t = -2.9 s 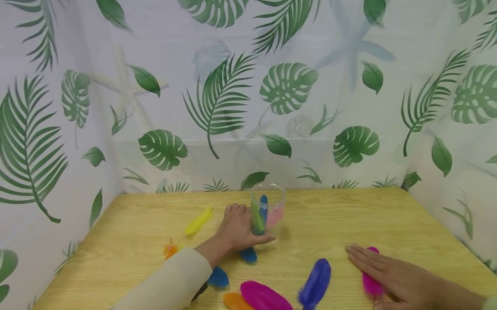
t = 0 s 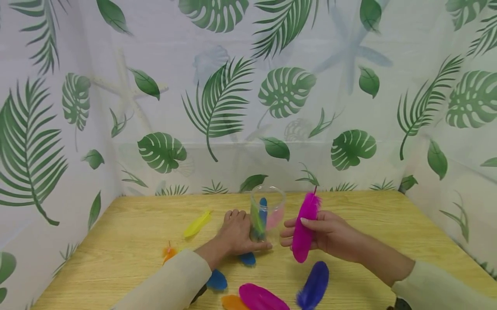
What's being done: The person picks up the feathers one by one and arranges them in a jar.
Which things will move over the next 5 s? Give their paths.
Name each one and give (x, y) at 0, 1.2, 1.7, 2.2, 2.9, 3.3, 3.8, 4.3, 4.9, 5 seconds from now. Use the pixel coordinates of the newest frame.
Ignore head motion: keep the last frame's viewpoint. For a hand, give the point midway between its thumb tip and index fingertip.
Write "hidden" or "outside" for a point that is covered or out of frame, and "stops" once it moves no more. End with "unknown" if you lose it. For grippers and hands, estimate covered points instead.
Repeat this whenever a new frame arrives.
magenta feather: (305, 226) (261, 205) stops
dark blue feather: (314, 286) (314, 286) (314, 286) (314, 286) (311, 295) (303, 301) (296, 304) (295, 303) (285, 277) (290, 263)
right hand: (297, 218) (281, 201) (293, 240) (306, 266) (316, 280) (309, 298) (307, 301) (300, 296) (291, 271) (289, 258)

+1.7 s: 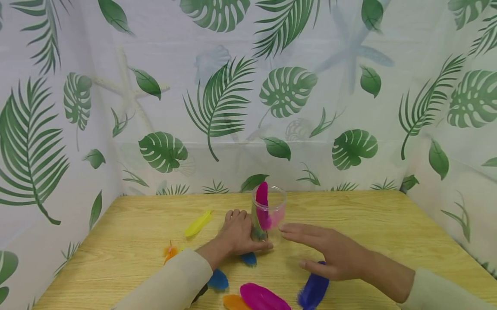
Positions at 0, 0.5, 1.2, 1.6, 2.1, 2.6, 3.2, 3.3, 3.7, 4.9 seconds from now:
dark blue feather: (314, 289) (314, 289) (312, 295) (304, 301) (297, 304) (296, 302) (287, 277) (291, 263) (298, 227) (275, 212)
right hand: (294, 240) (308, 266) (317, 280) (311, 298) (308, 301) (301, 295) (292, 271) (291, 258) (294, 212) (287, 160)

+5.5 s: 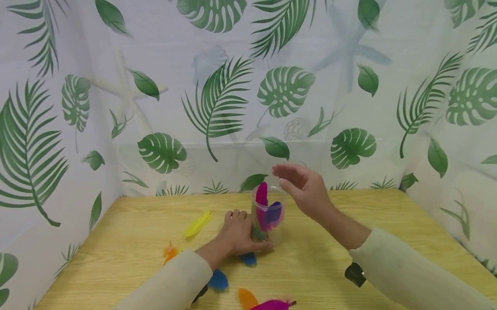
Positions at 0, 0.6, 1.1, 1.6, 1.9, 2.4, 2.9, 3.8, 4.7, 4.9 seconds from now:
broad magenta feather: (271, 306) (271, 306) (271, 306) (274, 296) (275, 293) (268, 292) (268, 291) (265, 287) (267, 230) (275, 204)
right hand: (282, 173) (268, 234) (266, 297) outside outside outside outside (265, 309) (271, 219) (281, 195)

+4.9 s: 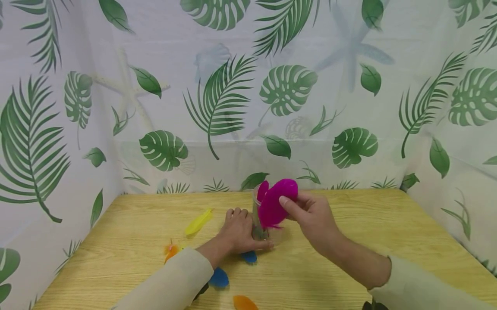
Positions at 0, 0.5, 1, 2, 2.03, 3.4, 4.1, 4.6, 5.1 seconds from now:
broad magenta feather: (276, 202) (283, 172) (265, 210) hidden hidden hidden hidden hidden hidden
orange feather: (245, 304) (245, 304) (245, 304) (245, 304) (245, 304) hidden (246, 298) (264, 250) (281, 181)
right hand: (283, 194) (290, 163) (295, 166) (269, 250) (268, 253) (247, 306) (255, 284) (265, 223) (290, 168)

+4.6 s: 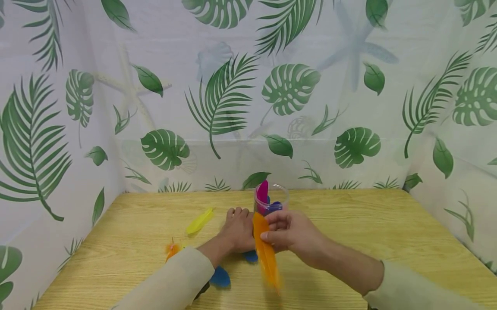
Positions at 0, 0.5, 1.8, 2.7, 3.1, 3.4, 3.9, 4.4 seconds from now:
orange feather: (266, 251) (283, 181) (273, 202) (288, 200) stops
left hand: (265, 224) (271, 225) (271, 225) (271, 225) (272, 225) (271, 225) (268, 225) (257, 217)
right hand: (267, 223) (292, 167) (279, 189) (286, 190) (280, 205) (280, 212) stops

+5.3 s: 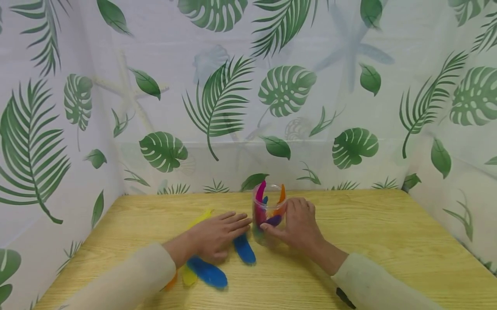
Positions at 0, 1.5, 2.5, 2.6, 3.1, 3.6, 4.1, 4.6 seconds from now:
light blue feather: (244, 248) (254, 245) (255, 242) (251, 238) (249, 229) (241, 212) (240, 201) (244, 175)
clear plastic jar: (269, 214) (280, 211) stops
left hand: (250, 232) (254, 234) (259, 233) (257, 231) (255, 224) (244, 210) (241, 190) (249, 169)

